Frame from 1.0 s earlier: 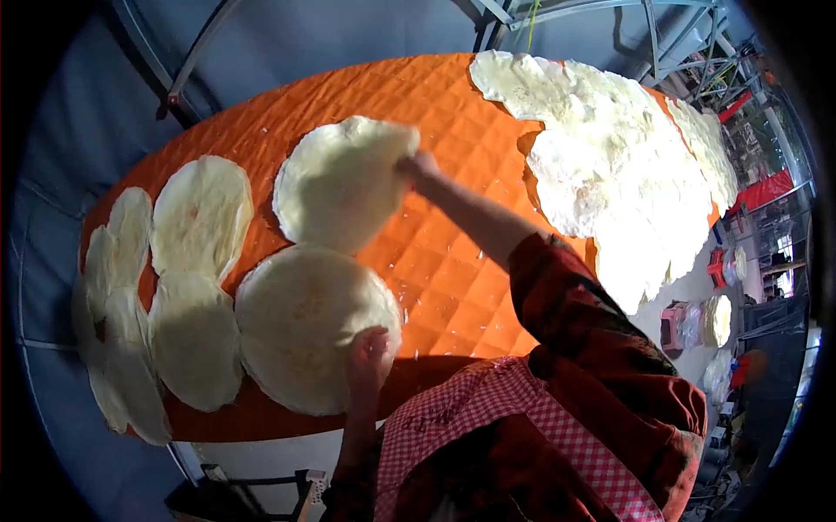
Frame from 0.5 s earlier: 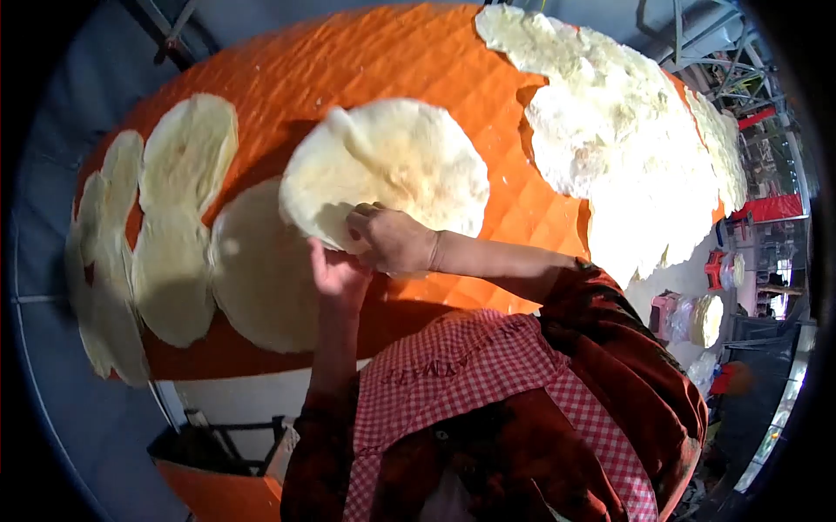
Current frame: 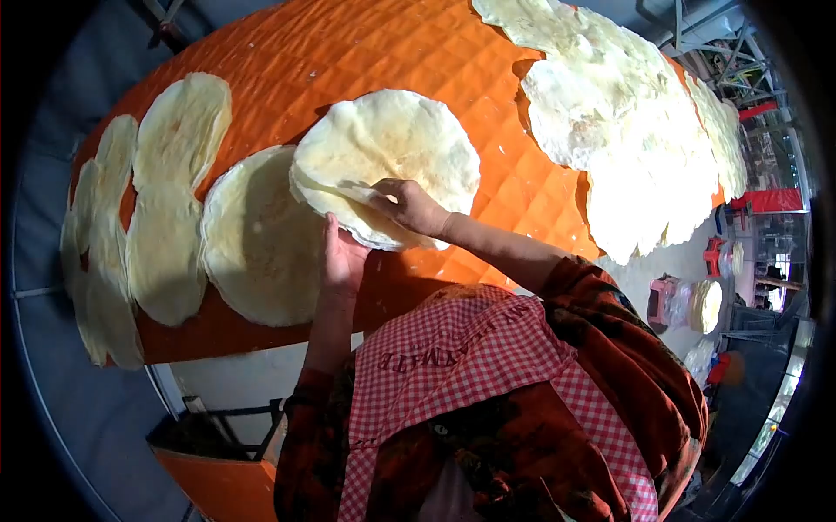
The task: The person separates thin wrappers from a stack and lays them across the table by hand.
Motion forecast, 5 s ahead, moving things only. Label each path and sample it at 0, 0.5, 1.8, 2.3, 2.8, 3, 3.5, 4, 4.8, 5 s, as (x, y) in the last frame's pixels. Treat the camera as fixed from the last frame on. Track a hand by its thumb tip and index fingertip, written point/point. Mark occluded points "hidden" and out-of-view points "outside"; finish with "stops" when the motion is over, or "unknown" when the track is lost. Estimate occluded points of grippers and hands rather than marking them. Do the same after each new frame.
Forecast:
thin round pale wrapper stack: (385, 172) (386, 170) (304, 236) (353, 207) (529, 68) (520, 73) stops
thin round pale wrapper: (388, 157) (390, 157) (550, 204) (559, 222) stops
thin round pale wrapper stack: (268, 238) (268, 238) (268, 238) (268, 238) (268, 238) (268, 238) (281, 233) (279, 184) (315, 210) (318, 206)
left hand: (328, 215)/(347, 195) (339, 209)/(346, 195) (247, 250)/(252, 241) (393, 148)/(395, 143) (335, 252)/(334, 248) (343, 327)/(343, 328) (270, 332)/(274, 326) (218, 296)/(231, 277) (252, 269)/(276, 241) (272, 266)/(282, 241)
right hand: (375, 206)/(372, 196) (371, 215)/(368, 202) (626, 205)/(621, 205) (422, 218)/(427, 171) (602, 72)/(602, 67) (591, 117)/(593, 106) (341, 210)/(356, 206) (255, 138)/(253, 121) (294, 292)/(288, 261) (302, 277)/(296, 259)

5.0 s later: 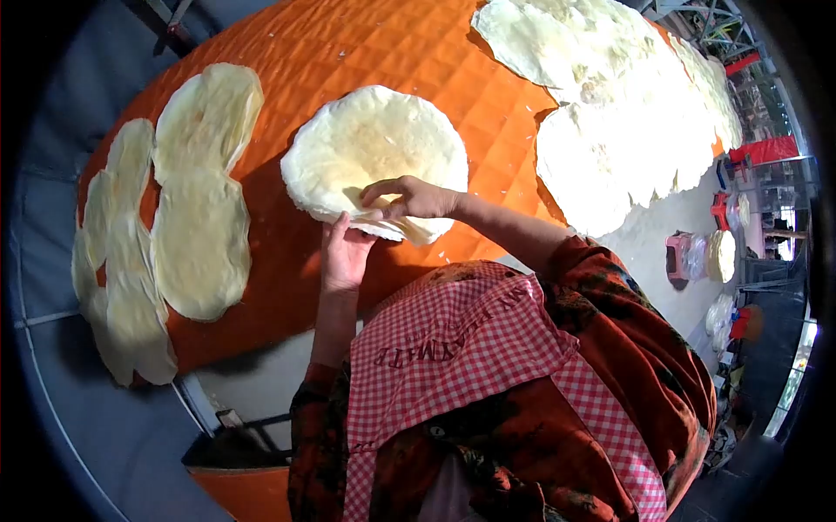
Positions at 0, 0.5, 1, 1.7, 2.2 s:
thin round pale wrapper stack: (375, 163) (377, 165) (326, 211) (342, 223) (356, 211)
thin round pale wrapper: hidden (384, 149) (464, 86) (567, 88) (511, 189)
left hand: (344, 215)/(347, 194) (360, 216)/(354, 196) (292, 247)/(295, 238) (290, 287)/(296, 275) (319, 283)/(313, 256)
right hand: (379, 221)/(367, 207) (387, 199)/(380, 194) (518, 75)/(515, 76) (590, 61)/(583, 58) (456, 197)/(451, 174)

